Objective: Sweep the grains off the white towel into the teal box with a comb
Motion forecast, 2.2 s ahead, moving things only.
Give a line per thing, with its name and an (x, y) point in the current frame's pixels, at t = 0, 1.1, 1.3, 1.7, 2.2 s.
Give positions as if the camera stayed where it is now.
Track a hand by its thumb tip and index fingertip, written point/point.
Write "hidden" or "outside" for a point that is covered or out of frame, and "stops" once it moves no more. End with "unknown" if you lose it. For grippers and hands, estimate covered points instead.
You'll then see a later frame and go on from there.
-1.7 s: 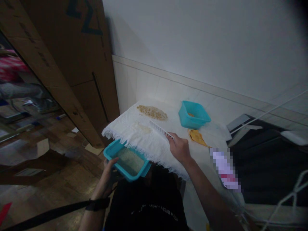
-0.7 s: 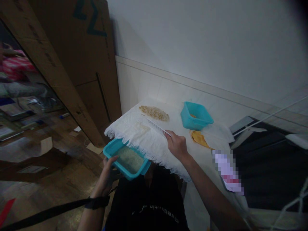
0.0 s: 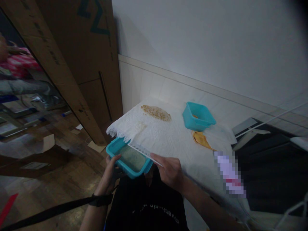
white plastic comb: (143, 153) (148, 124) (146, 118) (139, 130) (136, 135)
teal box of white rice: (130, 158) (127, 157) (124, 156) stops
left hand: (121, 153)/(116, 152) (118, 153)/(112, 151) (116, 152)/(110, 151) stops
right hand: (158, 161)/(150, 154) (156, 131)/(152, 127) (154, 122)/(151, 120) (149, 135)/(143, 132) (145, 142)/(139, 137)

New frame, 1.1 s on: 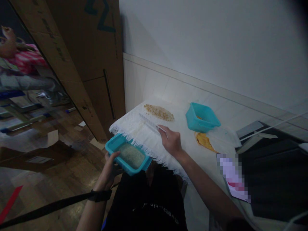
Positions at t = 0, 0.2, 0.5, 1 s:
white plastic comb: (152, 123) (149, 117) (142, 129) (139, 134)
right hand: (159, 131)/(156, 127) (157, 122)/(154, 120) (151, 134)/(146, 132) (148, 141)/(142, 136)

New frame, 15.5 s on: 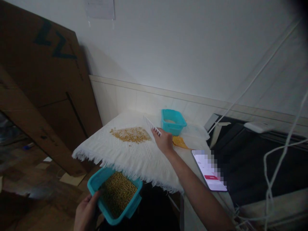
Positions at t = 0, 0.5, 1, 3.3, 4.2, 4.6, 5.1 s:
white plastic comb: (152, 126) (140, 137) (138, 139) (148, 154) (139, 163) (144, 152) (145, 155)
teal box of soybeans: (116, 194) (118, 196) hidden (115, 189) (115, 188) (113, 188) (111, 188)
right hand: (152, 131)/(152, 132) (145, 139)/(145, 138) (143, 141)/(142, 140) (152, 157)/(151, 159) (146, 164)/(144, 166) (148, 155)/(148, 157) (149, 158)/(148, 159)

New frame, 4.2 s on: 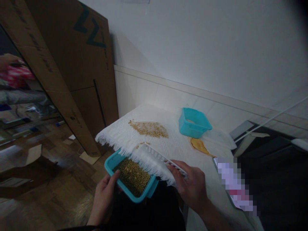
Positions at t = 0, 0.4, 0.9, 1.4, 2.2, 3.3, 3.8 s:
white plastic comb: (162, 158) (166, 148) (166, 151) (153, 150) (172, 137) (157, 138) (151, 141)
right hand: (170, 161)/(165, 162) (172, 152)/(169, 154) (171, 155)/(169, 156) (160, 155)/(156, 156) (177, 140)/(175, 141) (163, 141)/(160, 140) (158, 144)/(155, 144)

